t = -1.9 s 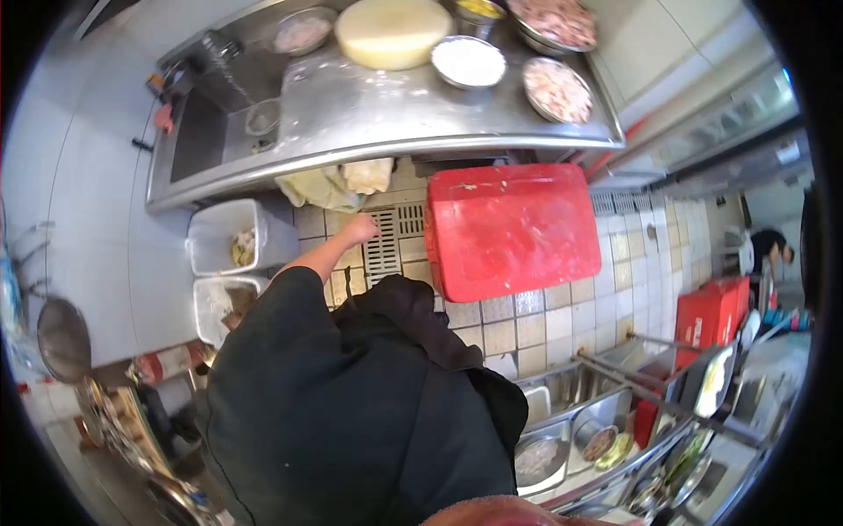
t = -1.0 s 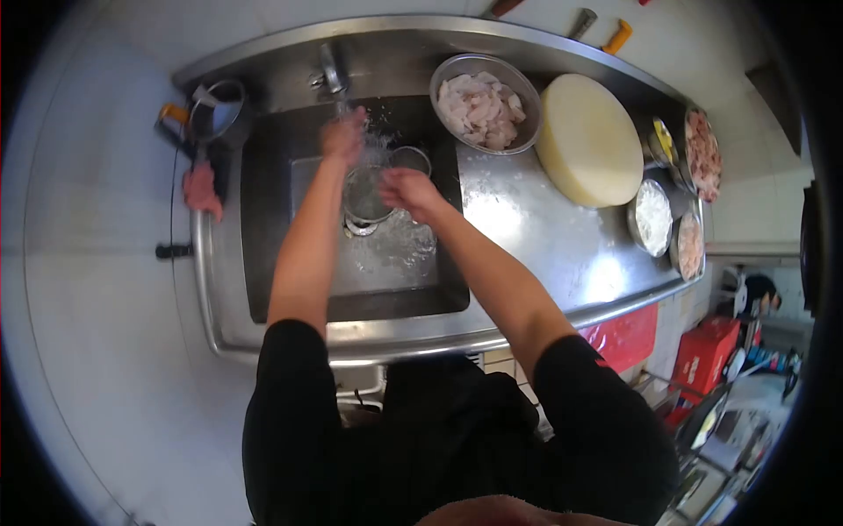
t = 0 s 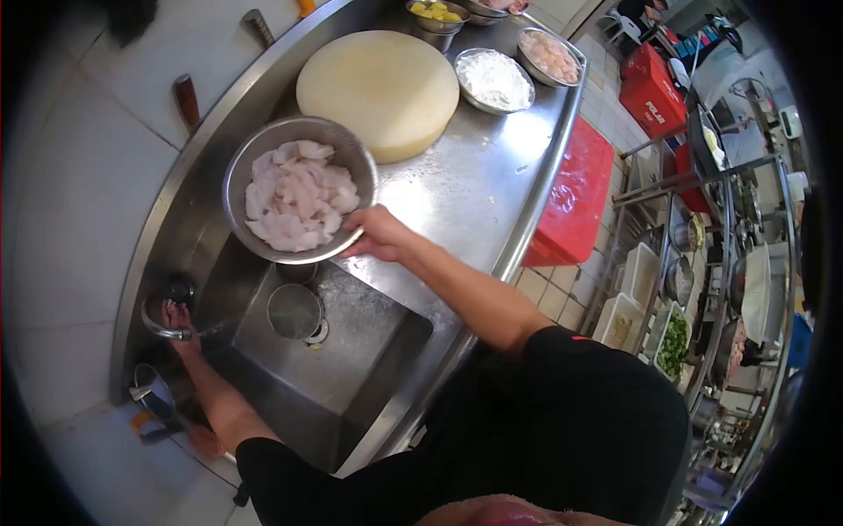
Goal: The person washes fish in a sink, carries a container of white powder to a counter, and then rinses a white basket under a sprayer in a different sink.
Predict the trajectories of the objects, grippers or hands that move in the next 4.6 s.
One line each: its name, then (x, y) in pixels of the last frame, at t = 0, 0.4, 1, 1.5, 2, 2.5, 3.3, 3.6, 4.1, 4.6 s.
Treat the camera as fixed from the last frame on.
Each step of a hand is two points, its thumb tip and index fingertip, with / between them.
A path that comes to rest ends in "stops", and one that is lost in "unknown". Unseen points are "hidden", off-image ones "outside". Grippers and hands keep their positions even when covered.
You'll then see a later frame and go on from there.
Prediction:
steel colander of fish slices: (299, 191) (405, 87) hidden hidden hidden hidden hidden hidden hidden hidden
left hand: (170, 310)/(165, 300) (201, 300)/(196, 296) (518, 296)/(516, 288) (615, 314)/(611, 311) (621, 388)/(620, 384) (594, 408)/(595, 405) (591, 464)/(590, 461) (604, 466)/(603, 465) (630, 465)/(628, 461) (669, 459)/(673, 457)
right hand: (347, 224)/(341, 221) (422, 117)/(408, 119) (630, 388)/(626, 388) (562, 470)/(557, 471) (511, 494)/(508, 493) (591, 489)/(587, 488) (571, 523)/(566, 523) (573, 514)/(570, 514) (632, 479)/(628, 479) (666, 442)/(659, 443)

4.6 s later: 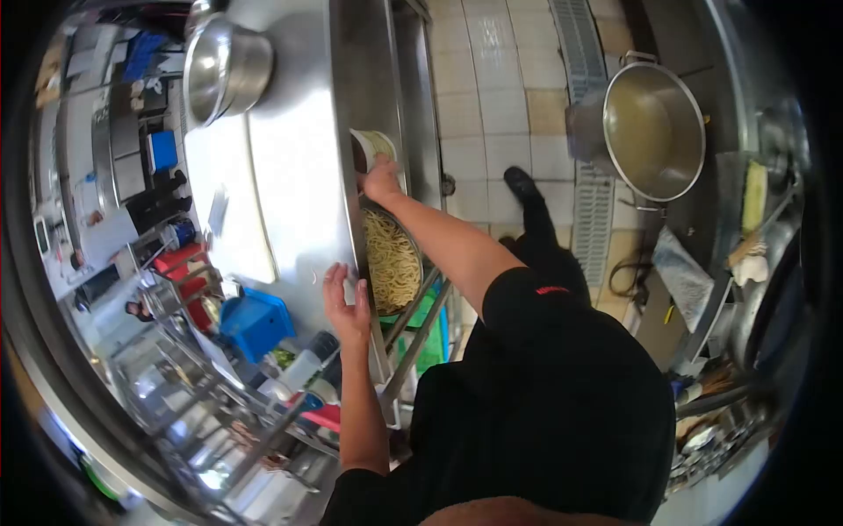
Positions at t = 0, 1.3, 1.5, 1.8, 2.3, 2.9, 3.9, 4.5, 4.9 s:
rectangular tub of white powder: hidden hidden hidden hidden (383, 150) (413, 147) (527, 266) (473, 375) (472, 459)
cream bucket of red sauce: (373, 154) (374, 66) stops
left hand: (367, 284)/(349, 267) (368, 254)/(331, 234) (366, 251)/(332, 232) (363, 249)/(330, 229) (362, 248)/(329, 230) (357, 252)/(324, 230) (430, 273)/(445, 259) (463, 429)/(468, 413) (493, 478)/(492, 467)
right hand: (356, 172)/(382, 159) (343, 194)/(349, 191) (350, 197)/(357, 192) (362, 189)/(369, 182) (394, 159)/(404, 145) (448, 159)/(447, 145) (616, 317)/(603, 279) (545, 329)/(531, 323) (474, 442)/(469, 426)

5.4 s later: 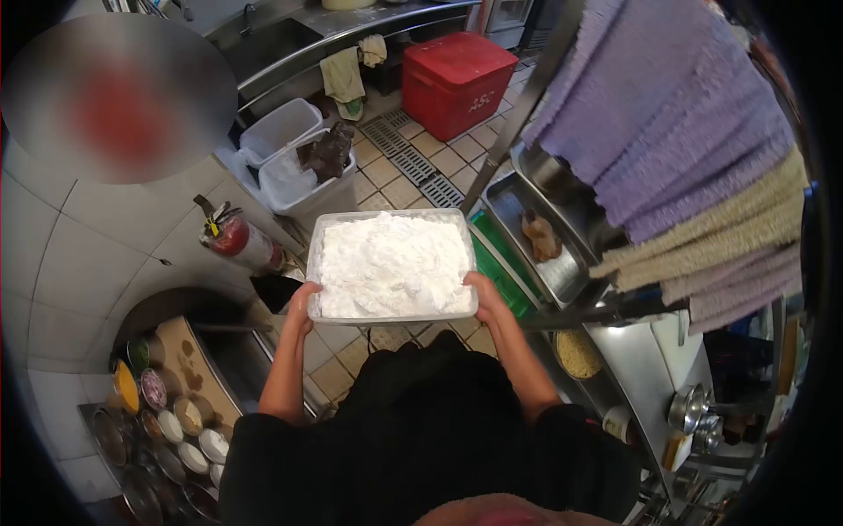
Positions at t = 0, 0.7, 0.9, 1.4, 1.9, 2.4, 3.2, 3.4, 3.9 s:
rectangular tub of white powder: (393, 266) (319, 161) (315, 135) (349, 85) (363, 49) (355, 29) (374, 13) (380, 7) (386, 9)
left hand: (320, 285)/(328, 282) (262, 181)/(269, 181) (260, 146)/(267, 149) (298, 85)/(303, 89) (326, 44)/(329, 50) (332, 23)/(335, 29) (393, 6)/(396, 19) outside/(402, 12) (326, 15)/(327, 22)
right hand: (464, 281)/(448, 272) (369, 129)/(363, 134) (360, 103)/(353, 108) (392, 67)/(386, 69) (403, 29)/(397, 33) (387, 13)/(381, 16) outside/(397, 1) outside outside

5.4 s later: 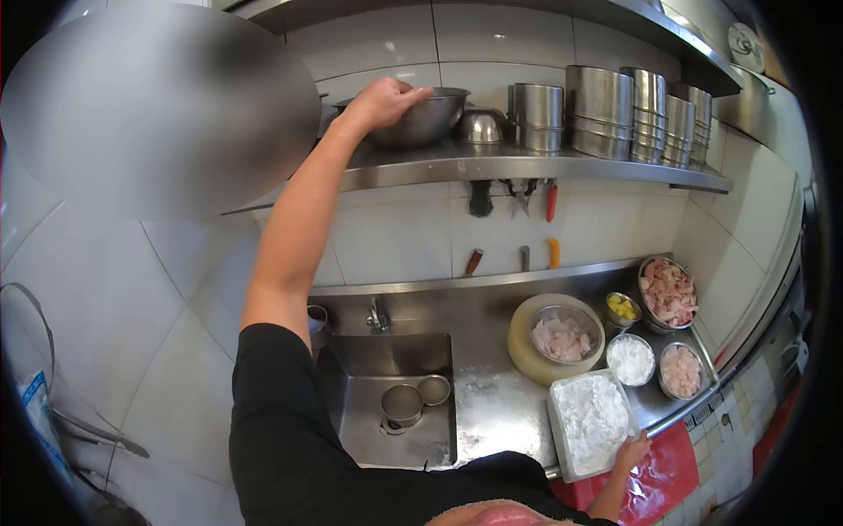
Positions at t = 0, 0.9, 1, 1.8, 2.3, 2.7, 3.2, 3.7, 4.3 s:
left hand: (425, 90)/(409, 95) (495, 355)/(510, 336) (479, 396)/(484, 384) (392, 361)/(392, 365) (370, 319)/(373, 319) (372, 314)/(373, 319) (380, 351)/(387, 353) (371, 312)/(372, 321) (369, 317)/(371, 318)
right hand: (633, 436)/(645, 432) (646, 471)/(652, 476) outside outside/(621, 525) (518, 417)/(519, 410) (454, 390)/(452, 388) (384, 355)/(386, 352) (443, 404)/(445, 407) (375, 357)/(376, 357)

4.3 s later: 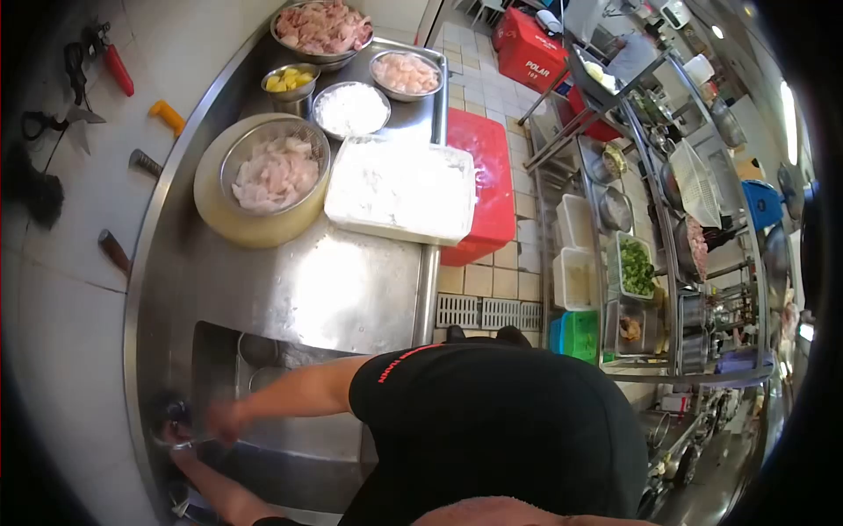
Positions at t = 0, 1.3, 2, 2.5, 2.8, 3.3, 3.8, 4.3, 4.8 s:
large white perforated basket: (694, 184) (694, 184) (694, 184) (694, 184) (682, 163) (597, 113) (556, 120) (553, 90) (548, 68)
left hand: (169, 423)/(169, 419) (382, 363)/(378, 353) (507, 275)/(504, 271) (508, 230)/(504, 233) (542, 166)/(538, 167) (561, 161)/(553, 160) (531, 199)/(527, 203) (553, 134)/(543, 134) (526, 110)/(523, 116)
right hand: (230, 437)/(228, 433) (582, 343)/(581, 343) (694, 230)/(699, 229) (694, 198)/(698, 203) (689, 187)/(693, 185) (638, 146)/(643, 144) (599, 126)/(603, 124) (587, 92)/(589, 91) (571, 67)/(571, 67)

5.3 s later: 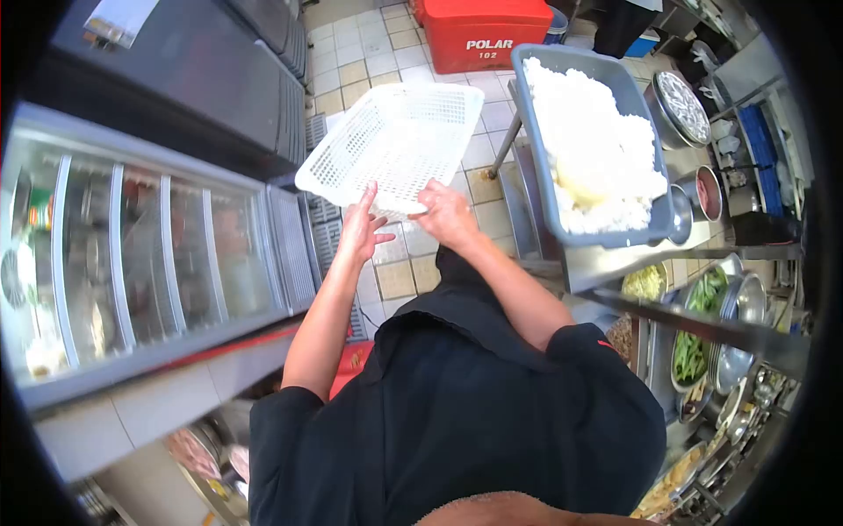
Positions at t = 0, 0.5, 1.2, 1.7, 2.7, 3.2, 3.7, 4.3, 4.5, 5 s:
large white perforated basket: (393, 145) (366, 49) outside outside outside outside outside (639, 2) (657, 15) (696, 41)
left hand: (368, 190)/(371, 197) (332, 94)/(328, 82) outside outside outside outside outside outside outside (670, 8)/(677, 11)
right hand: (415, 213)/(421, 205) (397, 79)/(395, 67) (458, 23)/(463, 23) outside/(487, 2) (509, 80)/(504, 85) (529, 64)/(528, 68) (571, 34)/(570, 37) (615, 39)/(614, 40) (641, 34)/(638, 35) (699, 36)/(704, 44)

